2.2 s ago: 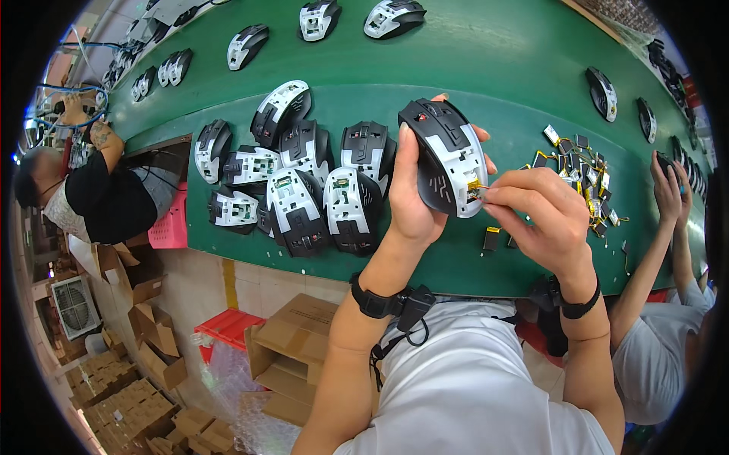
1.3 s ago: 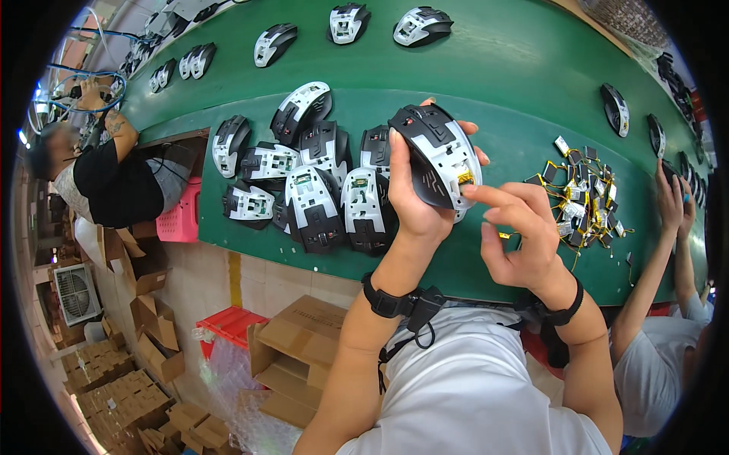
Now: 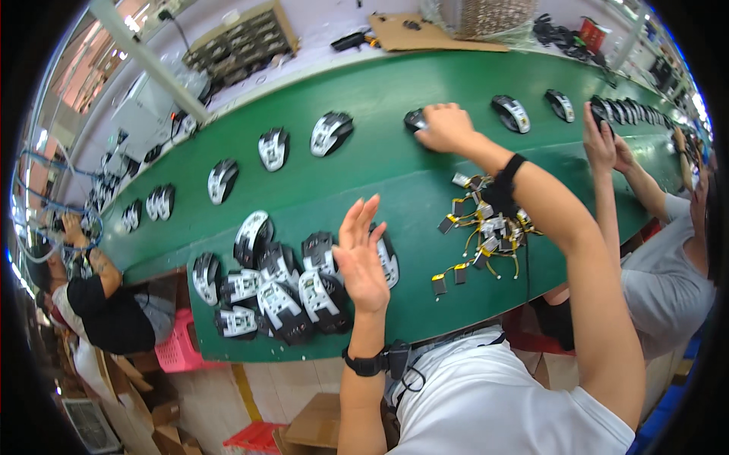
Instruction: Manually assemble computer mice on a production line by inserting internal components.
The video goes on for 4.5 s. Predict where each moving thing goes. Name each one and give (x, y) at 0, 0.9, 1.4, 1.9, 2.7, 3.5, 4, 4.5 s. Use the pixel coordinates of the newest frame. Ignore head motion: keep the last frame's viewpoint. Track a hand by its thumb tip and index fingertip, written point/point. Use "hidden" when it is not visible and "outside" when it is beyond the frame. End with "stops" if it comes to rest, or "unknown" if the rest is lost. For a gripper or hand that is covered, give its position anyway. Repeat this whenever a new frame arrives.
black and silver mouse: (421, 123) (452, 130) stops
black and silver mouse: (331, 133) (367, 138) (370, 244) (369, 235) (376, 234) (375, 243) (374, 244) (366, 245)
small battery with yellow tape and wires: hidden hidden hidden (460, 208) (442, 225) (430, 267) (433, 267) (437, 269)
left hand: (330, 248)/(359, 202) (343, 237)/(360, 217) (330, 249)/(352, 213) (330, 244)/(369, 198) (352, 237)/(384, 198) (360, 235)/(369, 197) (357, 233)/(370, 197) (350, 236)/(361, 198)
right hand: (422, 134)/(429, 115) (334, 153)/(337, 129) (372, 276)/(343, 224) (471, 216)/(467, 207) (455, 226)/(455, 224) (422, 257)/(419, 254) (426, 258)/(424, 255) (424, 265)/(418, 259)

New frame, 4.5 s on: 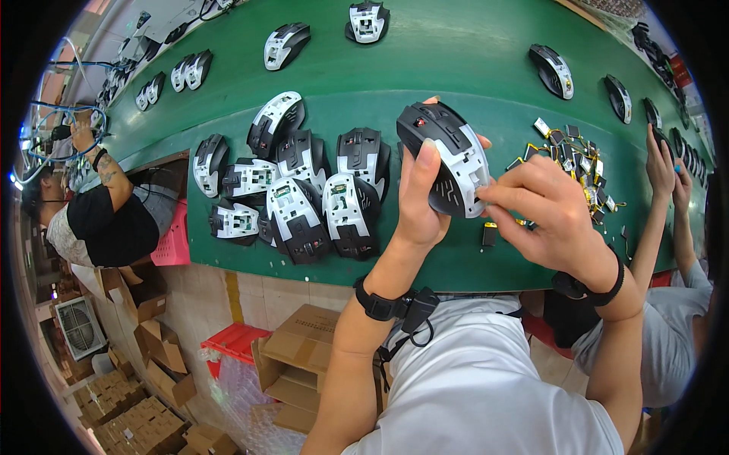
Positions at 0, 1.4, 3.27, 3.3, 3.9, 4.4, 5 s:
black and silver mouse: (444, 159) (449, 182) (417, 146) (418, 146) (434, 151) (441, 154) (410, 151)
small battery with yellow tape and wires: (513, 221) hidden (454, 184) (454, 184) (462, 190) (468, 185) (452, 171)
left hand: (424, 141)/(440, 99) (454, 232)/(446, 100) (379, 141)/(405, 91) (379, 140)/(407, 92) (392, 153)/(430, 92) (392, 137)/(449, 106) (372, 152)/(418, 109)
right hand: (495, 209)/(496, 200) (478, 232)/(456, 202) (461, 204)/(466, 172) (461, 203)/(467, 172) (468, 197)/(478, 175) (476, 209)/(497, 159) (450, 196)/(457, 182)

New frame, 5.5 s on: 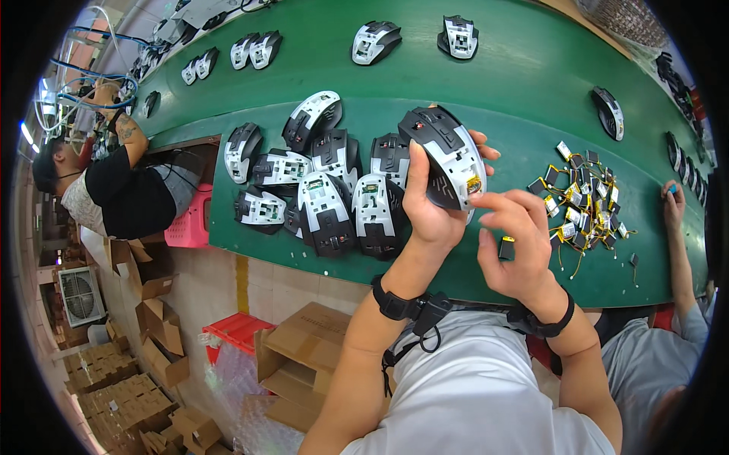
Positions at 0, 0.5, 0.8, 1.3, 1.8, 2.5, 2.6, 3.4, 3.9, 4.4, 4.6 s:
black and silver mouse: (443, 158) (458, 160) (482, 152) (592, 108) stops
black and silver mouse: (458, 38) (458, 38) (458, 38) (458, 38) (479, 61) (497, 165) (499, 167) (489, 188) (482, 183) stops
small battery with yellow tape and wires: (474, 184) (482, 189) (512, 173) (559, 146) (600, 122) stops
small battery with yellow tape and wires: hidden hidden hidden hidden hidden (606, 193) (608, 196) (568, 231) (530, 233) stops
left hand: (401, 145)/(451, 116) (417, 142)/(479, 122) (454, 159)/(461, 109) (477, 158)/(490, 130) (457, 154)/(458, 127) (448, 144)/(500, 133) (452, 147)/(501, 136) (448, 162)/(503, 138) (452, 143)/(502, 146) stops
right hand: (491, 229)/(489, 216) (519, 217)/(523, 179) (489, 185)/(500, 118) (511, 64)/(518, 32) (470, 81)/(456, 65) (607, 178)/(610, 173) (614, 175)/(617, 169) (542, 228)/(552, 220) (515, 216)/(519, 216) (517, 223)/(520, 222) (519, 221)/(521, 218)

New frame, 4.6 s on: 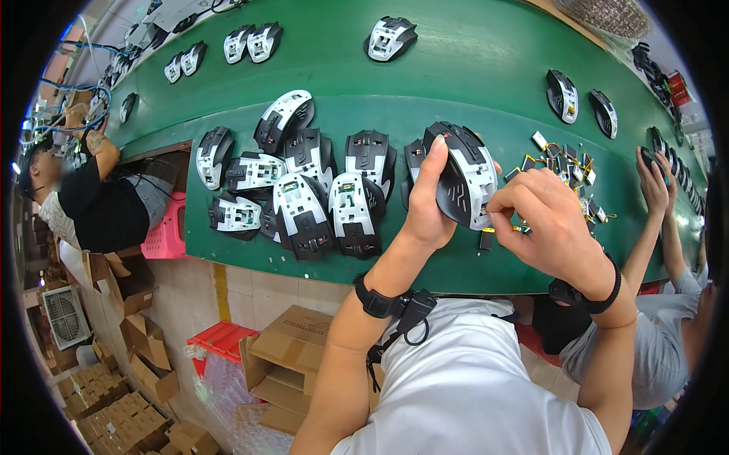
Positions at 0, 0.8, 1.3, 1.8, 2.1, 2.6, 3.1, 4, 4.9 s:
black and silver mouse: (461, 174) (461, 175) (445, 168) (447, 172) (452, 182) (453, 183) (455, 169) (449, 168) (466, 175)
small battery with yellow tape and wires: (517, 227) (513, 226) (497, 232) (460, 246) (468, 245) (467, 249) (528, 186) (472, 205) (480, 209)
left hand: (427, 138)/(480, 139) (427, 138)/(479, 139) (402, 142)/(457, 129) (412, 189)/(448, 108) (425, 216)/(462, 117) (429, 208)/(468, 119) (402, 152)/(465, 113) (402, 137)/(463, 121) (425, 133)/(489, 140)
right hand: (502, 213)/(505, 210) (498, 208)/(501, 205) (480, 223)/(475, 210) (473, 220)/(451, 215) (473, 229)/(451, 220) (470, 230)/(449, 213) (527, 197)/(528, 169) (481, 214)/(491, 214) (498, 221)/(504, 210)

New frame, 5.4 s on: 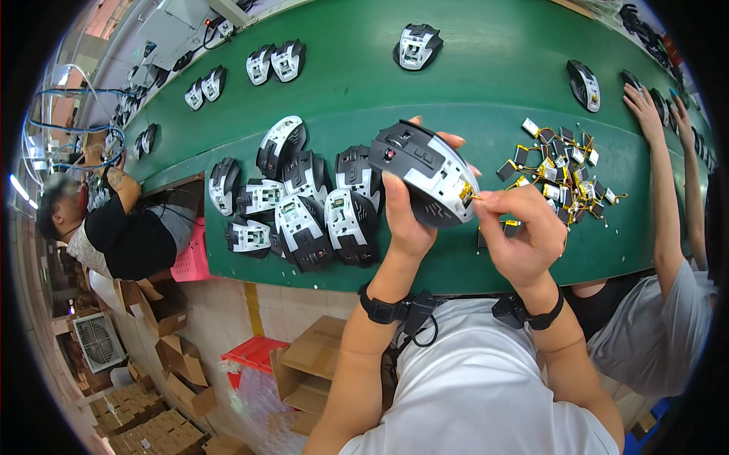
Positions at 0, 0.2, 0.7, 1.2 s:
black and silver mouse: (425, 173) (418, 172) (411, 168) (422, 169)
small battery with yellow tape and wires: (466, 193) (458, 192) (443, 188) (456, 192)
left hand: (372, 176)/(421, 119) (363, 176)/(416, 121) (356, 163)/(414, 123) (376, 160)/(428, 127)
right hand: (476, 205)/(489, 195) (466, 204)/(475, 195) (461, 223)/(452, 199) (468, 224)/(461, 204)

